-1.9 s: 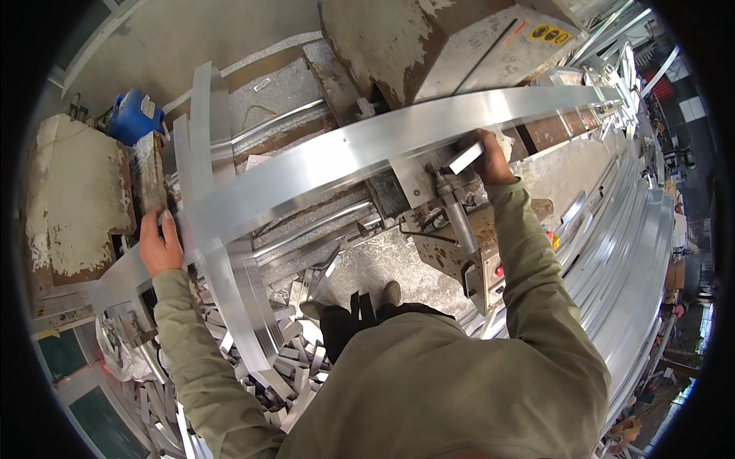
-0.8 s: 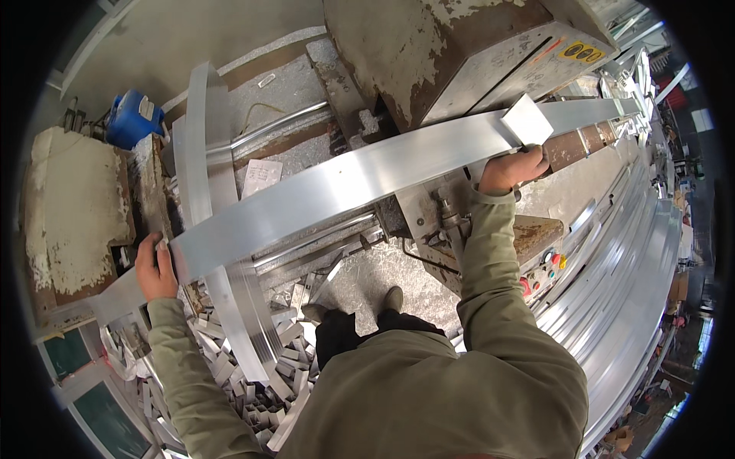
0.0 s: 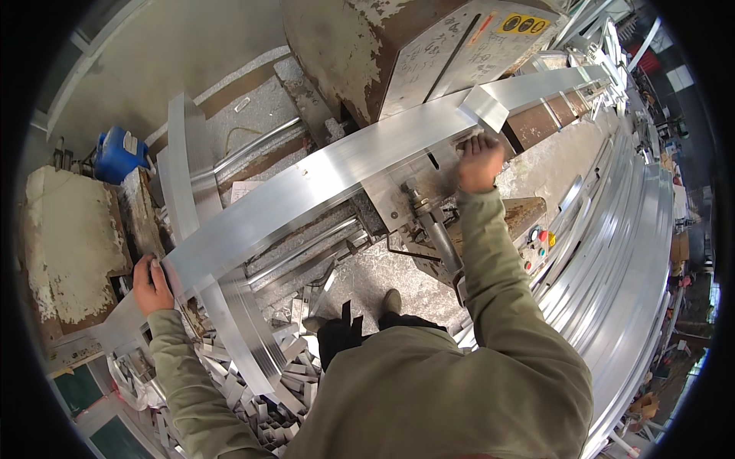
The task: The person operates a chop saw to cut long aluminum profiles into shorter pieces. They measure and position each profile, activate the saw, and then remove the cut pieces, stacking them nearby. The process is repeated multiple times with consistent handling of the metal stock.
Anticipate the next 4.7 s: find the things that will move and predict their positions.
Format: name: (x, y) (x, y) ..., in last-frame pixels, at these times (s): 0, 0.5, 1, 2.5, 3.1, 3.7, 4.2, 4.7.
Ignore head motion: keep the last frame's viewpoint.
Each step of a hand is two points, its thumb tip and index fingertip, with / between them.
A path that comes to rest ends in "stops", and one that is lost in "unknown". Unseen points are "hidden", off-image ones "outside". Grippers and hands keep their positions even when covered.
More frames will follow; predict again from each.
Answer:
stack of long aluminum profiles: (281, 197) (271, 200) (260, 206) (239, 207) (246, 191) (233, 190) (221, 210) (210, 231)
small square metal plate: (486, 109) (457, 151) (415, 164) (402, 147) hidden hidden hidden hidden
left hand: (152, 262)/(148, 255) (153, 259)/(150, 253) (154, 257)/(150, 251) (157, 251)/(149, 245) (188, 269)/(164, 262) (188, 268)/(163, 259) (182, 256)/(165, 252) (184, 256)/(178, 254)
right hand: (502, 139)/(489, 134) (469, 161)/(466, 143) (435, 170)/(433, 143) (496, 281)/(493, 292) (499, 278)/(496, 283) (519, 256)/(531, 245) (517, 256)/(529, 243) (524, 237)/(527, 229)

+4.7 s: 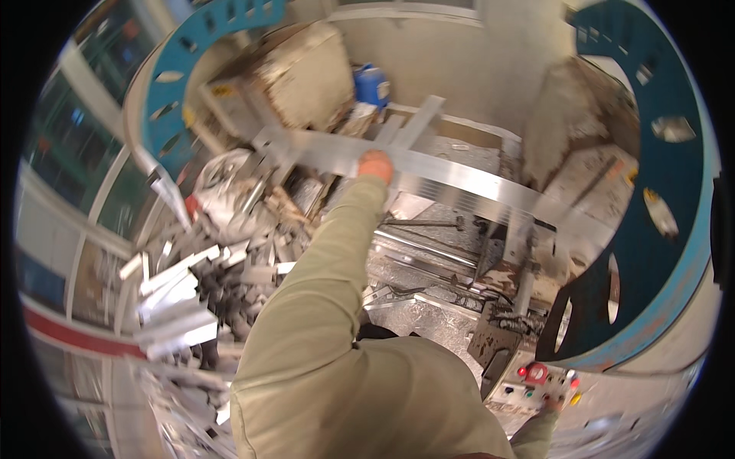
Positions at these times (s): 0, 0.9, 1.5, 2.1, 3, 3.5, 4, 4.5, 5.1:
stack of long aluminum profiles: (408, 170) (406, 168) (406, 167) (406, 167) (406, 167) (406, 168) (402, 165) (423, 172) (434, 175)
right hand: (555, 390)/(561, 389) (551, 399)/(563, 391) (549, 400)/(563, 392) (551, 396)/(564, 389) (549, 395)/(565, 390) (550, 399)/(558, 398) (514, 389)/(507, 397) (512, 392)/(517, 397) (540, 298)/(546, 294)

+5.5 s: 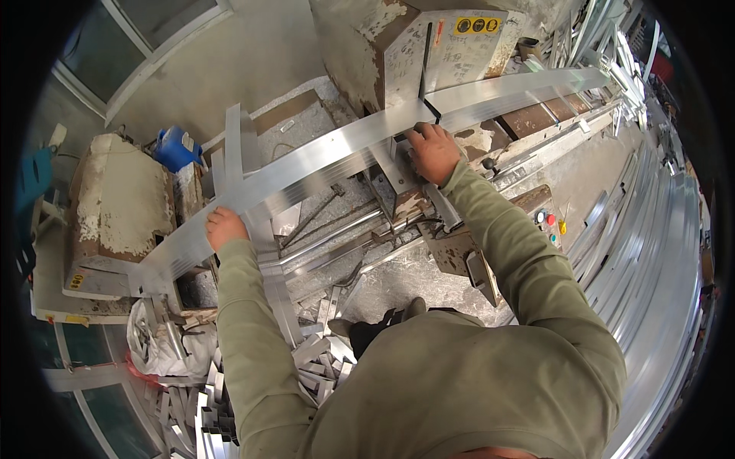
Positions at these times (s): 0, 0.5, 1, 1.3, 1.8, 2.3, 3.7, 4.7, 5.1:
stack of long aluminum profiles: (276, 181) (278, 179) (279, 179) (267, 183) (214, 220) (212, 227) (253, 198) (216, 254) (253, 247)
small square metal plate: (407, 135) (404, 144) outside hidden hidden hidden hidden hidden hidden
left hand: (222, 215)/(216, 213) (222, 216)/(216, 213) (223, 217)/(215, 212) (236, 218)/(229, 215) (230, 228)/(215, 216) (135, 294)/(123, 294) (179, 237)/(173, 229) (159, 415)/(156, 412) (243, 386)/(243, 382)
right hand: (415, 149)/(409, 133) (421, 156)/(414, 149) (465, 2)/(462, 11) (387, 54)/(388, 61) (269, 171)/(282, 162) (273, 169)/(286, 162) (229, 217)/(242, 225) (204, 266)/(203, 271) (259, 231)/(261, 239)

